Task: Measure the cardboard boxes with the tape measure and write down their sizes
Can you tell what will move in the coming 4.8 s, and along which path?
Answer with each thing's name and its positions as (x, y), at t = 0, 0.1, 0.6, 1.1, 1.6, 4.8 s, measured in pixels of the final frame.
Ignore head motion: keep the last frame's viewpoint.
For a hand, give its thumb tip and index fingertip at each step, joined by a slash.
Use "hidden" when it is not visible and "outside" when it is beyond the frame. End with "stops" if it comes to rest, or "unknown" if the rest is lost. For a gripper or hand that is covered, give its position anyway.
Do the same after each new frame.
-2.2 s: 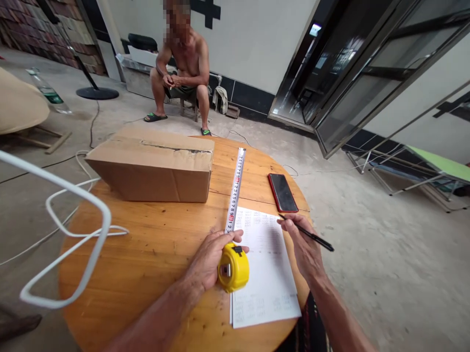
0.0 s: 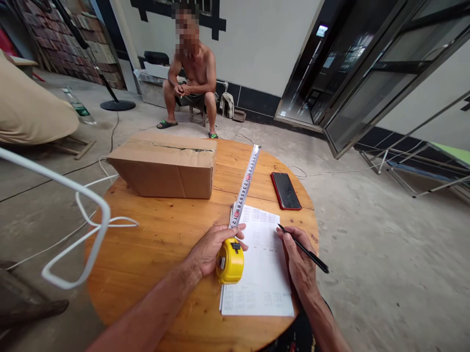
black pen: (303, 248) (304, 250) (303, 247) (302, 246) (288, 238) (255, 248)
brown cardboard box: (165, 166) (165, 166) (165, 166) (165, 166) (165, 166) (166, 237)
right hand: (287, 236)/(285, 232) (286, 236)/(285, 232) (287, 235)/(285, 232) (286, 234)/(284, 231) (279, 229)/(273, 220) (212, 221)/(170, 200)

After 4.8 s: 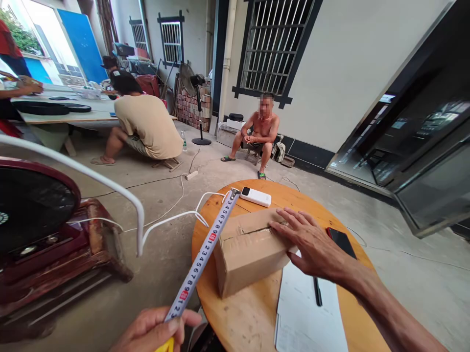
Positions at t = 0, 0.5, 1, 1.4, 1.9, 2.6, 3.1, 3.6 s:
yellow tape measure: hidden hidden (164, 308) (175, 283) (165, 293) (197, 297) (186, 330) outside
brown cardboard box: (253, 249) (258, 247) (259, 254) (256, 257) (252, 259) (268, 249) (263, 251) (262, 253)
right hand: (295, 251)/(271, 225) (225, 303)/(228, 261) (303, 254)/(306, 232) (297, 242)/(294, 228) (298, 253)/(294, 235) (305, 284)/(316, 264) (292, 302)/(313, 258) (292, 235)/(285, 226)

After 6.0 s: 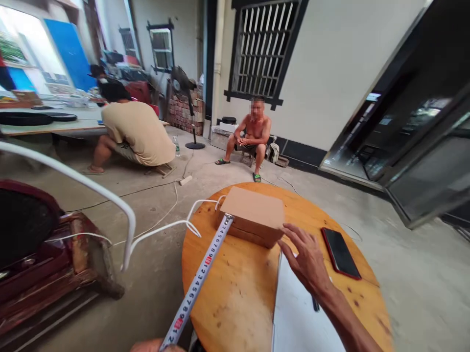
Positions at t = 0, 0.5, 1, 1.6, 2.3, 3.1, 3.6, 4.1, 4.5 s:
yellow tape measure: hidden hidden outside (288, 310) (282, 287) (288, 293) stops
black pen: (315, 301) (312, 277) (375, 305) (361, 312) (355, 282) (333, 279) (330, 282) (329, 281) (333, 281)
right hand: (281, 238)/(278, 227) (323, 288)/(305, 281) (361, 298)/(361, 295) (343, 294)/(336, 283) (336, 270)/(328, 270) (314, 270)/(311, 273) stops

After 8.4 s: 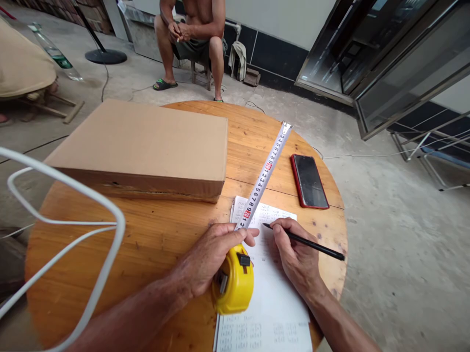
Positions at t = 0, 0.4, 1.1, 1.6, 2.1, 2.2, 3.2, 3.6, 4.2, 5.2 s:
black pen: (305, 242) (304, 241) (302, 241) (311, 242) (306, 241) (305, 241) (314, 239) (309, 238) (307, 239) (305, 230)
left hand: (249, 230)/(251, 244) (250, 231)/(251, 244) (250, 230)/(252, 245) (249, 230)/(252, 245) (249, 231)/(251, 245) (249, 231)/(251, 246) (250, 230)/(251, 244) (250, 231)/(251, 246) (249, 231)/(251, 245) (251, 230)/(258, 236)
right hand: (276, 228)/(271, 230) (275, 228)/(270, 230) (275, 228)/(270, 231) (282, 226)/(277, 230) (278, 227)/(273, 230) (277, 227)/(273, 230) (285, 224)/(281, 228) (281, 224)/(277, 229) (279, 226)/(275, 232) (288, 218)/(284, 210)

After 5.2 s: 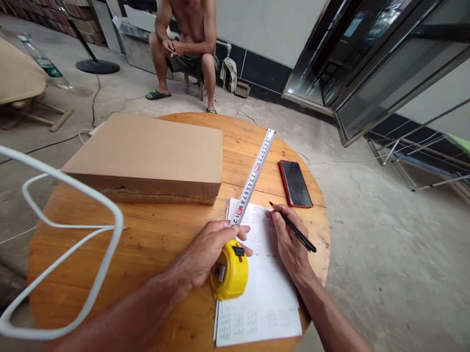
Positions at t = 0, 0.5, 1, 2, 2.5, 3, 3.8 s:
yellow tape measure: (230, 270) (228, 273) (227, 271) (224, 267) (224, 283) outside outside
black pen: (293, 227) (301, 226) (285, 237) (286, 238) stops
brown cardboard box: (150, 158) (150, 158) (150, 158) (150, 158) (150, 158) (137, 173) (108, 208)
left hand: (244, 225)/(251, 231) (248, 232)/(244, 241) (247, 233)/(247, 237) (244, 230)/(243, 233) (246, 233)/(244, 244) (95, 316)/(120, 327) outside/(99, 347)
right hand: (276, 215)/(273, 208) (283, 219)/(280, 210) (300, 238)/(283, 222) (301, 244)/(281, 234) (300, 235)/(288, 224) unknown

